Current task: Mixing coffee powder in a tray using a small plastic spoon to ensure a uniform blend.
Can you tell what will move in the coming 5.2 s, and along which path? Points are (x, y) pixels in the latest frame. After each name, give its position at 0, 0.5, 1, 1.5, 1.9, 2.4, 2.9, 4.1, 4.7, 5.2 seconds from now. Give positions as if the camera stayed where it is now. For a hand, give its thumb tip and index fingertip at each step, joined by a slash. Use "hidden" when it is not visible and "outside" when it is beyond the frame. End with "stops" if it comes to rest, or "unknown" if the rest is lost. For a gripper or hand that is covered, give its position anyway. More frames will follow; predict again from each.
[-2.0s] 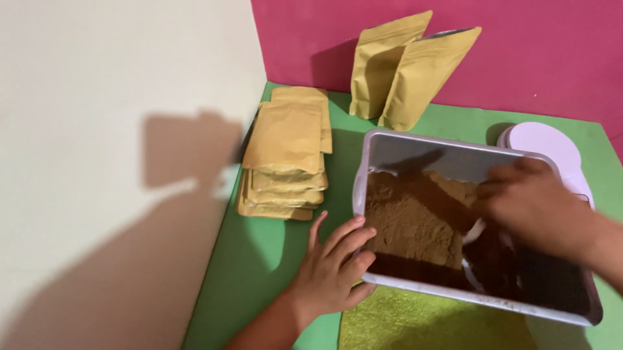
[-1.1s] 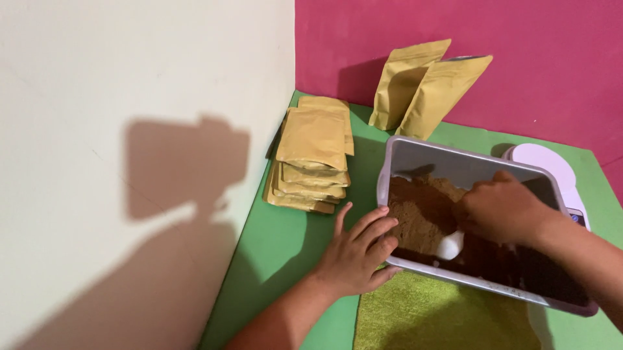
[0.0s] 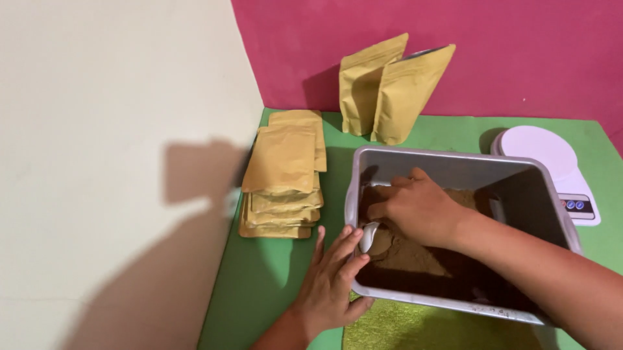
small white plastic spoon: (370, 233) (368, 216) (382, 189) (371, 244) (373, 219) (384, 187) (415, 223) (401, 186) (422, 180) (429, 209)
left hand: (375, 293)/(367, 261) (361, 294)/(368, 247) (366, 299)/(368, 248) (368, 298)/(368, 251) (369, 299)/(370, 253) (369, 302)/(368, 255) (371, 304)/(362, 259) (368, 292)/(361, 264) (372, 302)/(369, 262) (373, 299)/(371, 256)
right hand: (388, 218)/(374, 221) (384, 201)/(385, 200) (400, 181)/(402, 179) (389, 225)/(373, 234) (390, 216)/(375, 221) (406, 176)/(404, 177) (434, 210)/(410, 219) (424, 183)/(422, 180) (444, 171)/(446, 170) (434, 214)/(424, 224)

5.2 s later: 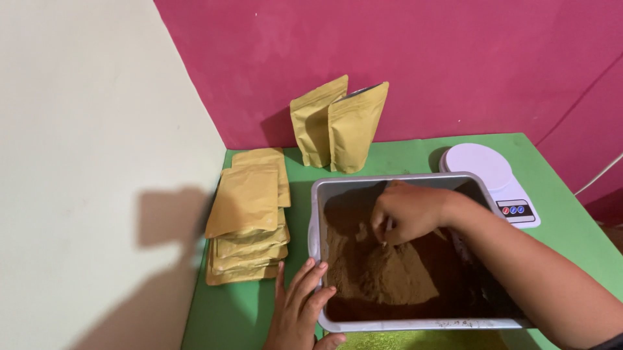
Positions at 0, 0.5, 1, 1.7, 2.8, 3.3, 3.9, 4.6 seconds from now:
small white plastic spoon: (387, 231) (367, 212) (391, 238) (348, 218) (354, 264) (402, 184) (450, 275) (455, 266)
right hand: (393, 236)/(385, 246) (385, 206)/(384, 205) (410, 223)/(393, 233) (367, 209)/(366, 209) (365, 258)/(353, 268) (425, 172)/(415, 175) (448, 275)/(446, 279) (461, 260)/(451, 266)

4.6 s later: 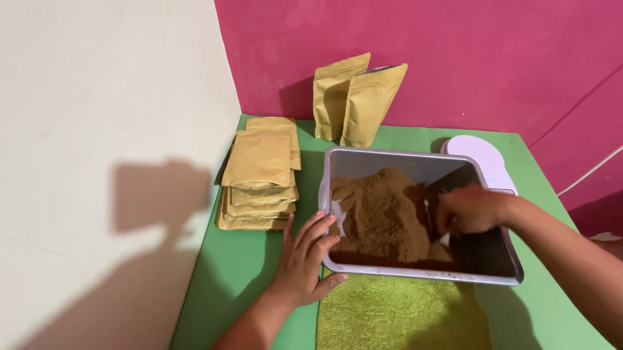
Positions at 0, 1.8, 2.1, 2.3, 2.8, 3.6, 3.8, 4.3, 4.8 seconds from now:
small white plastic spoon: (446, 236) (436, 205) (440, 206) (436, 204) (432, 206) (436, 207) stops
left hand: (347, 275)/(338, 241) outside outside (302, 275)/(300, 263) (331, 269)/(319, 257) (315, 294)/(297, 297) (318, 287)/(298, 288) (291, 306)/(271, 304) (328, 323)/(299, 317)
right hand: (452, 231)/(442, 237) (458, 210)/(450, 200) (461, 210)/(450, 199) (458, 209)/(448, 198) (452, 212)/(445, 200) (454, 212)/(449, 204) (455, 214)/(449, 204) stops

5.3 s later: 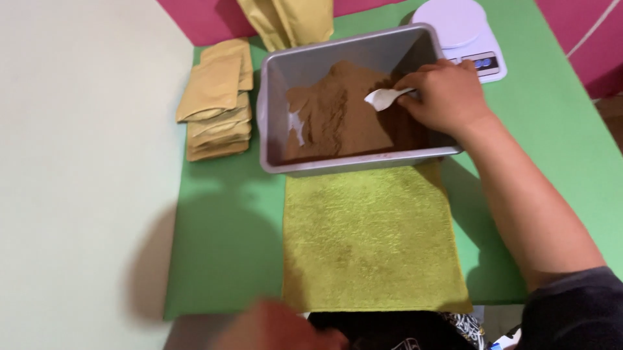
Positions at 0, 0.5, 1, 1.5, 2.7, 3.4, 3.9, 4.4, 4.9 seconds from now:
small white plastic spoon: (388, 96) (386, 102) (392, 133) (368, 100) (335, 79) (339, 100) (349, 114) (332, 92) (330, 75)
left hand: (293, 241)/(264, 240) (287, 181)/(282, 159) (287, 186)/(279, 168) (283, 187)/(280, 170) (287, 183)/(284, 164) (295, 186)/(286, 168) (295, 181)/(285, 163) (296, 184)/(282, 180) (297, 186)/(283, 182)
right hand: (403, 99)/(398, 89) (420, 95)/(410, 86) (426, 117)/(407, 119) (400, 83)/(387, 92) (351, 73)/(344, 82) (355, 87)/(365, 88) (346, 107)/(362, 101) (346, 88)/(348, 84) (358, 69)/(355, 63)

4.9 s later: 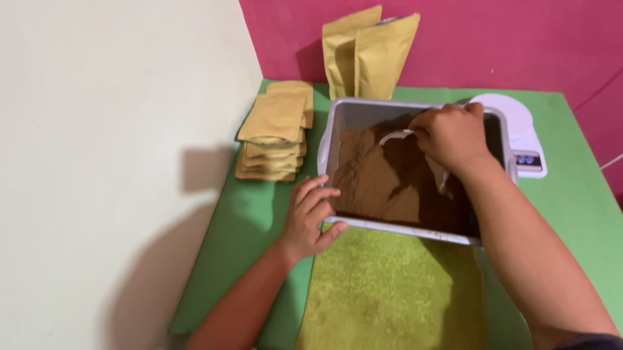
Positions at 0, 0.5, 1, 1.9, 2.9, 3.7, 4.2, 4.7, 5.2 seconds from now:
small white plastic spoon: (400, 134) (395, 149) (400, 144) (400, 144) (400, 144) (401, 147) (405, 146) (394, 150) (397, 150)
right hand: (418, 134)/(414, 128) (399, 139)/(401, 133) (390, 180)/(405, 180) (387, 131)/(401, 147) (392, 128)/(387, 111) (398, 134)/(401, 137) (416, 159)/(420, 151) (388, 143)/(397, 147) (404, 135)/(403, 138)

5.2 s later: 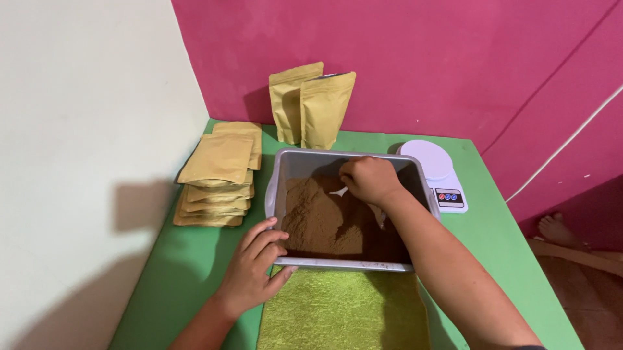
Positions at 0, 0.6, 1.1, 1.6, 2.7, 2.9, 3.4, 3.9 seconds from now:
small white plastic spoon: (342, 191) (325, 184) (323, 192) (324, 189) (328, 172) (334, 171) (322, 187) (337, 193)
right hand: (347, 177)/(346, 180) (338, 183)/(335, 179) (346, 199)/(335, 195) (349, 194)/(340, 192) (346, 177)/(340, 172) (354, 175)/(343, 170) (344, 187)/(333, 181) (349, 193)/(348, 194)

